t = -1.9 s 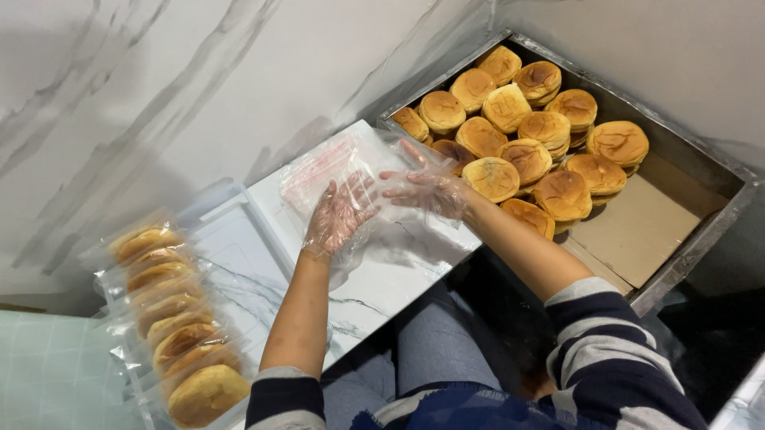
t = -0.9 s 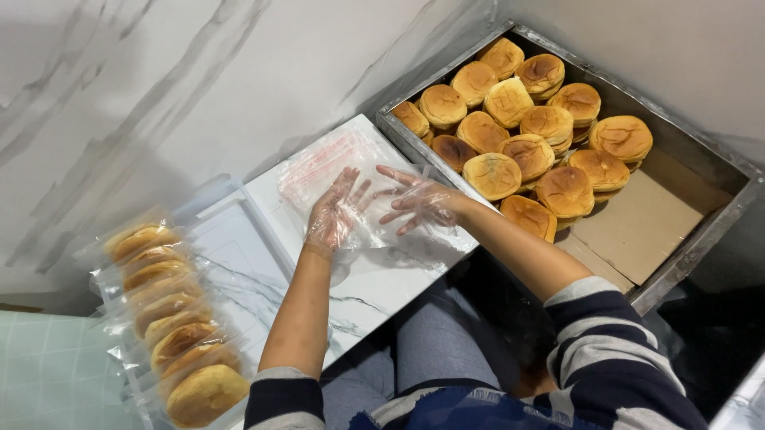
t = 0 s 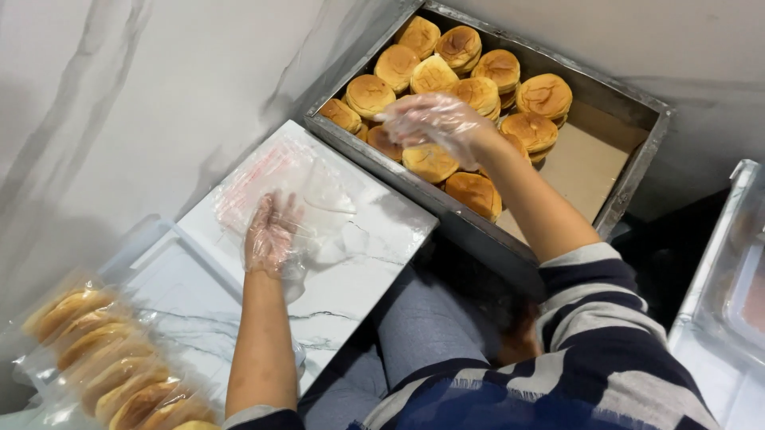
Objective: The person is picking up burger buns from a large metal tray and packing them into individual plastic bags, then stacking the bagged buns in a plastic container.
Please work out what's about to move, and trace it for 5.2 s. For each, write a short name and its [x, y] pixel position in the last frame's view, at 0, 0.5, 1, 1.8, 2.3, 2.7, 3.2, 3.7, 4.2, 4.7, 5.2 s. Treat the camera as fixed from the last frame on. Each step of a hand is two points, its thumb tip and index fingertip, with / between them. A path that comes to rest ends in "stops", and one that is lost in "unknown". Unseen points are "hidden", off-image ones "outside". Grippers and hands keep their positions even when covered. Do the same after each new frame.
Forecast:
golden-brown burger bun: [512, 153] [512, 153] [496, 160] [502, 164] [489, 130] [480, 152] [414, 138] [326, 186] [311, 198] [309, 200] [287, 194]
clear plastic bag: [311, 213] [304, 214] [304, 215] [304, 214] [304, 213] [306, 212] [311, 207] [314, 208] [312, 212] [311, 210] [291, 206]
left hand: [262, 203]/[266, 198] [255, 204]/[259, 201] [255, 206]/[259, 202] [255, 206]/[259, 201] [254, 205]/[259, 200] [257, 206]/[261, 199] [263, 202]/[267, 197] [263, 201]/[268, 191] [261, 199]/[280, 182] [248, 198]/[288, 185] [248, 201]/[269, 186]
right hand: [403, 118]/[392, 112] [486, 114]/[484, 103] [525, 154]/[516, 152] [504, 155]/[499, 128] [503, 137]/[514, 88] [489, 153]/[485, 125] [427, 135]/[428, 111] [349, 183]/[336, 160] [339, 192]/[330, 182] [334, 191]/[330, 175] [330, 156]/[313, 173]

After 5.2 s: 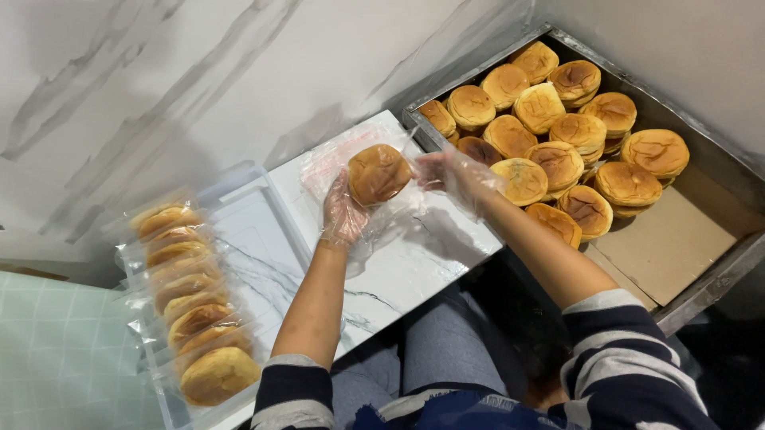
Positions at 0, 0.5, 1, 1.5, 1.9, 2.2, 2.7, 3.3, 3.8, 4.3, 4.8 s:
golden-brown burger bun: [379, 174] [371, 172] [379, 173] [406, 187] [400, 189] [395, 192] [397, 197] [385, 193] [395, 184] [409, 187] [405, 189]
clear plastic bag: [380, 186] [377, 181] [383, 180] [405, 189] [399, 185] [395, 187] [397, 191] [387, 190] [393, 185] [406, 188] [405, 189]
left hand: [341, 171]/[362, 163] [336, 169]/[354, 163] [332, 165]/[361, 152] [368, 173]/[375, 173] [371, 172]/[373, 171] [369, 173]/[367, 171] [361, 175]/[366, 179] [355, 168]/[356, 170] [350, 168]/[352, 175] [371, 180]/[359, 170] [358, 171]/[381, 167]
right hand: [439, 150]/[413, 162] [431, 171]/[427, 155] [428, 172]/[412, 168] [446, 159]/[438, 163] [442, 159]/[443, 161] [441, 163]/[445, 163] [438, 169]/[439, 160] [424, 186]/[421, 167] [427, 163]/[428, 165] [437, 149]/[441, 154] [434, 145]/[439, 150]

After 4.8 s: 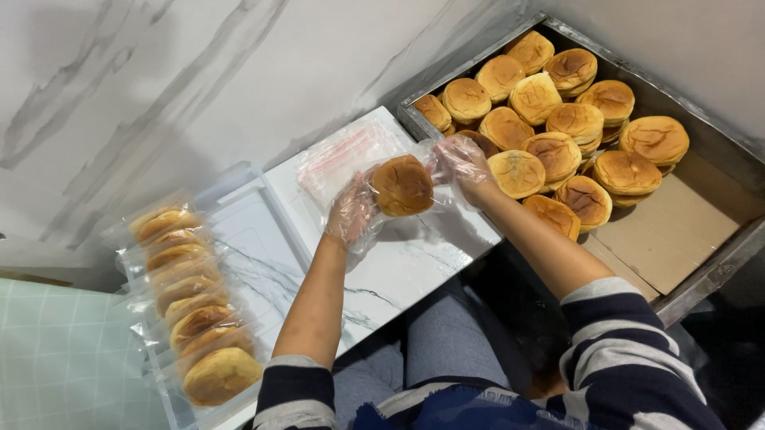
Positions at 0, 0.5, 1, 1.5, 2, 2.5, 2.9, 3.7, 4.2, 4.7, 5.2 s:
golden-brown burger bun: [402, 186] [392, 181] [398, 183] [394, 182] [401, 188] [396, 190] [396, 192] [263, 165] [213, 181] [219, 189] [228, 192]
clear plastic bag: [402, 186] [393, 182] [398, 183] [394, 184] [400, 189] [396, 190] [395, 192] [259, 165] [208, 180] [215, 185] [225, 189]
left hand: [354, 169]/[377, 165] [349, 172]/[362, 164] [356, 172]/[369, 163] [351, 174]/[362, 168] [356, 176]/[364, 169] [350, 173]/[359, 174] [353, 171]/[358, 170] [194, 165]/[190, 165] [139, 199]/[136, 201] [140, 198]/[143, 201] [152, 195]/[148, 201]
right hand: [428, 141]/[434, 146] [444, 141]/[447, 140] [423, 162]/[435, 160] [459, 132]/[442, 144] [432, 157]/[435, 157] [422, 160]/[427, 155] [431, 182]/[428, 165] [279, 137]/[290, 140] [217, 156]/[223, 155] [234, 165]/[240, 167] [241, 164]/[244, 163]

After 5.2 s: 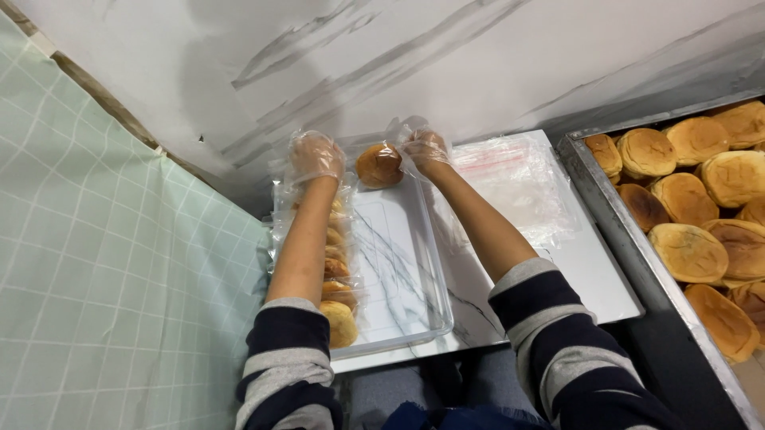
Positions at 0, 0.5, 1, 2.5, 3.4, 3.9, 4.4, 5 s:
golden-brown burger bun: [379, 166] [394, 174] stops
clear plastic bag: [378, 162] [394, 171] stops
clear plastic bag: hidden [496, 197] [510, 195] [633, 226] [592, 232] [603, 253] [588, 263] [572, 240]
left hand: [332, 147]/[326, 150] [352, 136]/[339, 126] [484, 183]/[476, 180] [544, 177]/[554, 183] [591, 226]/[593, 228] [605, 257]/[606, 244] [587, 239]/[601, 230] [577, 235]/[588, 225]
right hand: [405, 147]/[406, 147] [507, 143]/[513, 137] [552, 183]/[570, 187] [664, 248]/[660, 248] [628, 238]/[618, 228] [611, 250]/[619, 243] [615, 247]/[619, 239] outside

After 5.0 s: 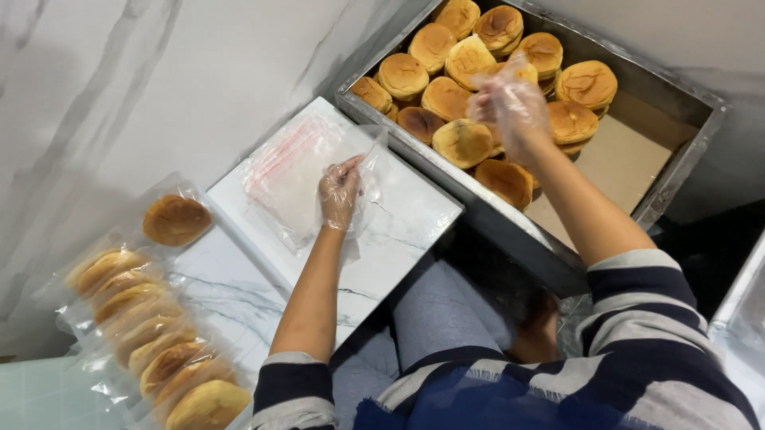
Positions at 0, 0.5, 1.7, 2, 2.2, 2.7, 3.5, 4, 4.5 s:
golden burger bun: [569, 121] [569, 121] [501, 97] [406, 166] [399, 176] [395, 176] [378, 175] [366, 171] [365, 179]
clear plastic bag: [357, 177] [354, 178] [355, 179] [354, 179] [356, 178] [369, 187] [366, 185] stops
left hand: [357, 171]/[359, 158] [353, 174]/[358, 161] [353, 171]/[353, 157] [352, 172]/[353, 157] [353, 171]/[354, 156] [368, 175]/[369, 161] [365, 181]/[366, 162] [367, 182]/[367, 159] [373, 184]/[373, 163]
right hand: [493, 76]/[487, 84] [615, 113]/[618, 97] [525, 95]/[528, 88] [426, 158]/[421, 145] [413, 170]/[414, 157] [403, 185]/[400, 161] [380, 160]/[381, 159] [374, 174]/[376, 163] [369, 180]/[371, 178]

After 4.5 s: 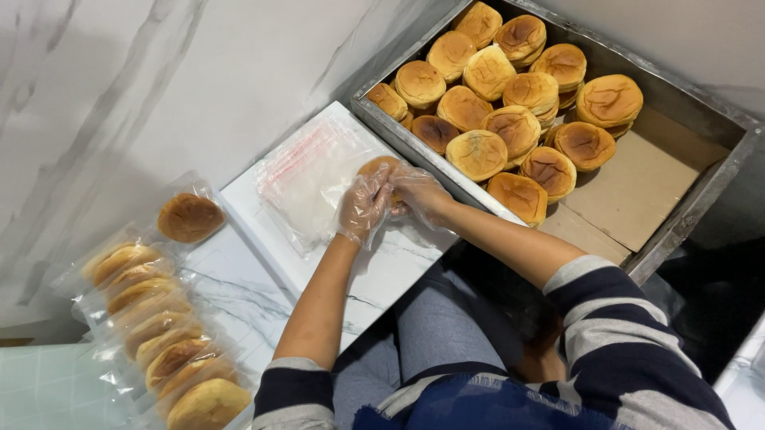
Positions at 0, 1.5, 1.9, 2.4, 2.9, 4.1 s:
golden burger bun: [382, 184] [378, 180] [378, 178] [382, 156] [376, 187] [357, 191]
clear plastic bag: [378, 192] [370, 187] [372, 185] [377, 161] [380, 182] [365, 189]
left hand: [389, 189]/[391, 169] [326, 181]/[325, 170] [337, 178]/[346, 169] [335, 159]/[361, 153] [329, 193]/[360, 179] [337, 191]/[353, 173]
right hand: [386, 185]/[388, 183] [395, 178]/[398, 176] [395, 172]/[396, 178] [397, 135]/[406, 148] [407, 141]/[395, 145] [422, 100]/[395, 135]

